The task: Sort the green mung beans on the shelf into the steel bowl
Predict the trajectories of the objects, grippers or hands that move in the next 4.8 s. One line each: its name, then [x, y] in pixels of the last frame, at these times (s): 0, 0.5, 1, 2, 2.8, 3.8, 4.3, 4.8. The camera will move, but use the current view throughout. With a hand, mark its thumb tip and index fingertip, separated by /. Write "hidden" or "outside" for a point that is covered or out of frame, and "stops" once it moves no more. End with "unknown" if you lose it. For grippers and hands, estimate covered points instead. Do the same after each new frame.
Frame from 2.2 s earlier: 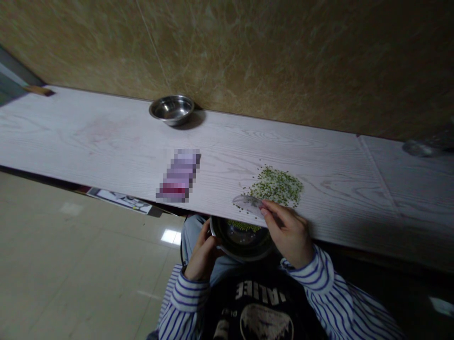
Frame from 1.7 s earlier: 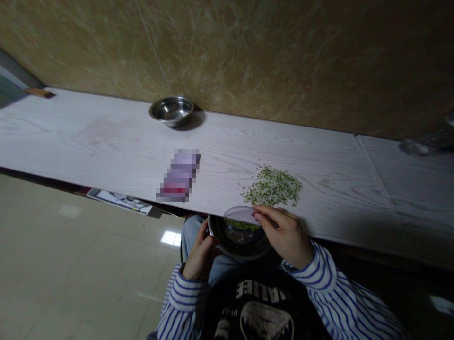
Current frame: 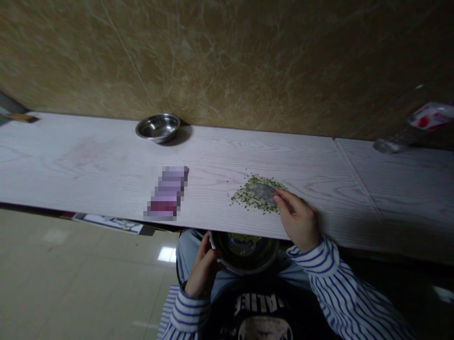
clear purple plastic protractor: [265, 194] [256, 196] [229, 169] [237, 207] [248, 212] [252, 217] [252, 220] [257, 220]
pile of mung beans and rice: [258, 193] [257, 193] [258, 196] [260, 202] [263, 194] stops
right hand: [276, 197]/[271, 190] [272, 197]/[266, 192] [237, 166]/[233, 164] [242, 194]/[236, 196] [267, 214]/[258, 210] [270, 220]/[260, 217] [271, 222]/[262, 218] [275, 222]/[266, 219]

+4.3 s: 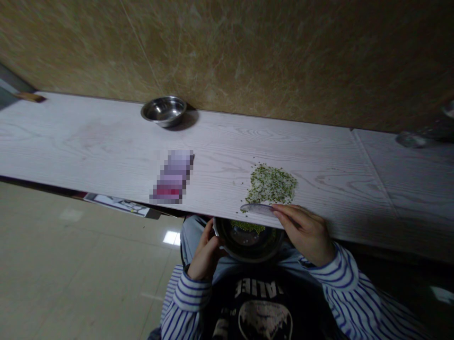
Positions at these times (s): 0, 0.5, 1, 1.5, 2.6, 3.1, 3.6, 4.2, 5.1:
clear purple plastic protractor: [258, 210] [263, 210] [261, 209] [252, 216] [260, 197] [274, 198] [275, 203] [276, 209] [268, 213]
right hand: [278, 212]/[268, 208] [282, 213]/[272, 209] [279, 212]/[270, 208] [271, 217]/[263, 213] [277, 203]/[269, 197] [292, 203]/[284, 198] [292, 210]/[285, 204] [295, 213]/[286, 207] [288, 217]/[281, 212]

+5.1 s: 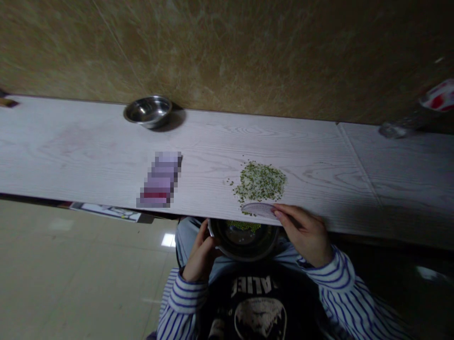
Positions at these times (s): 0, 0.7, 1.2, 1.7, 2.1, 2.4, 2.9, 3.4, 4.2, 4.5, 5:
clear purple plastic protractor: [259, 210] [253, 213] [260, 190] [259, 140] [237, 159] [233, 174] [239, 180] [247, 178] [261, 176] [269, 181] [267, 189]
steel bowl with mung beans: [243, 238] [244, 239] [241, 238] [238, 238] [237, 238] [238, 238] [242, 238] [245, 238] [250, 240] stops
right hand: [278, 213]/[271, 208] [273, 216]/[266, 210] [276, 194]/[273, 185] [263, 140]/[263, 136] [243, 155]/[237, 151] [240, 165]/[232, 164] [246, 170]/[239, 168] [258, 168]/[250, 164] [270, 178]/[267, 172] [279, 182]/[276, 176] [281, 190]/[274, 184]

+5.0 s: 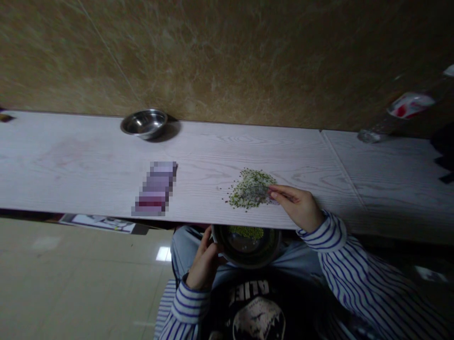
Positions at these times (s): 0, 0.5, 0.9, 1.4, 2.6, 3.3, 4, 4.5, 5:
clear purple plastic protractor: [259, 194] [266, 201] [270, 207] [269, 211] [267, 213] [259, 211] [260, 213] [261, 196] [261, 199]
right hand: [271, 194]/[265, 188] [280, 202]/[272, 197] [283, 208]/[277, 203] [284, 210]/[278, 206] [284, 214]/[277, 209] [274, 212]/[267, 206] [277, 215]/[270, 208] [277, 197]/[270, 191] [277, 201]/[270, 195]

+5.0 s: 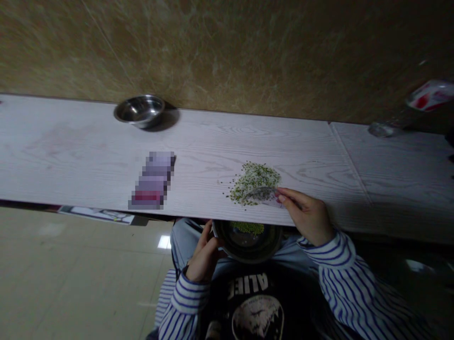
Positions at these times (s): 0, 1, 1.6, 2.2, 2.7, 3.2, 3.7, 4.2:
clear purple plastic protractor: [263, 195] [262, 205] [271, 207] [265, 215] [261, 214] [253, 217] [268, 209] [262, 210]
right hand: [281, 197]/[273, 191] [280, 204]/[272, 199] [288, 207]/[281, 202] [285, 215]/[278, 208] [281, 214]/[273, 208] [274, 217]/[265, 210] [285, 210]/[279, 204] [281, 211]/[274, 205]

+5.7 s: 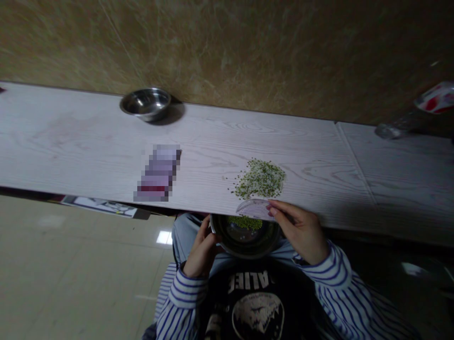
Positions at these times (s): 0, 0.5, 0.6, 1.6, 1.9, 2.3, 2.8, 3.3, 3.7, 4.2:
clear purple plastic protractor: [254, 209] [265, 198] [266, 191] [252, 184] [251, 190] [259, 193] [262, 202] [256, 198] [251, 195] [249, 200]
right hand: [273, 210]/[265, 203] [278, 202]/[273, 195] [280, 194]/[275, 188] [267, 183]/[259, 177] [266, 189]/[257, 184] [275, 194]/[267, 188] [279, 202]/[271, 196] [271, 197]/[263, 191] [267, 195]/[259, 190] [266, 199]/[258, 193]

